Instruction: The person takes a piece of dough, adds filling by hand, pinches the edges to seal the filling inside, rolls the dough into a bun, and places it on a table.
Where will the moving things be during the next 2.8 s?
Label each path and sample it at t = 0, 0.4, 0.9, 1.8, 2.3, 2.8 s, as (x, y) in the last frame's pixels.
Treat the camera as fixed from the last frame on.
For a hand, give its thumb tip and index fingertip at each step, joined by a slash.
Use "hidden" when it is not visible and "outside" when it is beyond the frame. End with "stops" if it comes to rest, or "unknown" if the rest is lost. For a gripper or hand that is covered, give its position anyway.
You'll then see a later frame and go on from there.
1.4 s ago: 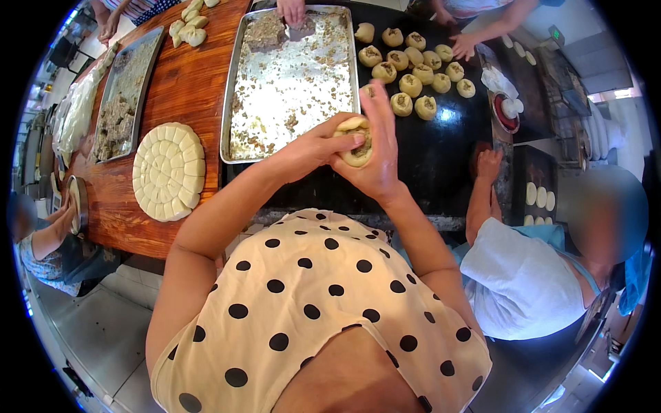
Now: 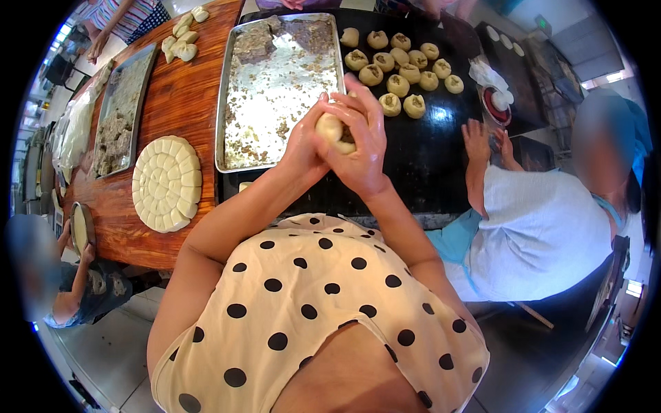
filled dough bun: (336, 133) (344, 141) (338, 134) (333, 146) (327, 145) (342, 151)
left hand: (323, 94)/(355, 104) (323, 99)/(358, 110) (312, 96)/(345, 97) (325, 112)/(352, 119) (317, 111)/(342, 111) (342, 87)/(372, 107)
right hand: (321, 133)/(329, 114) (332, 134)/(340, 124) (328, 130)/(340, 122) (304, 169)/(323, 102) (306, 137)/(356, 88) (338, 131)/(335, 117)

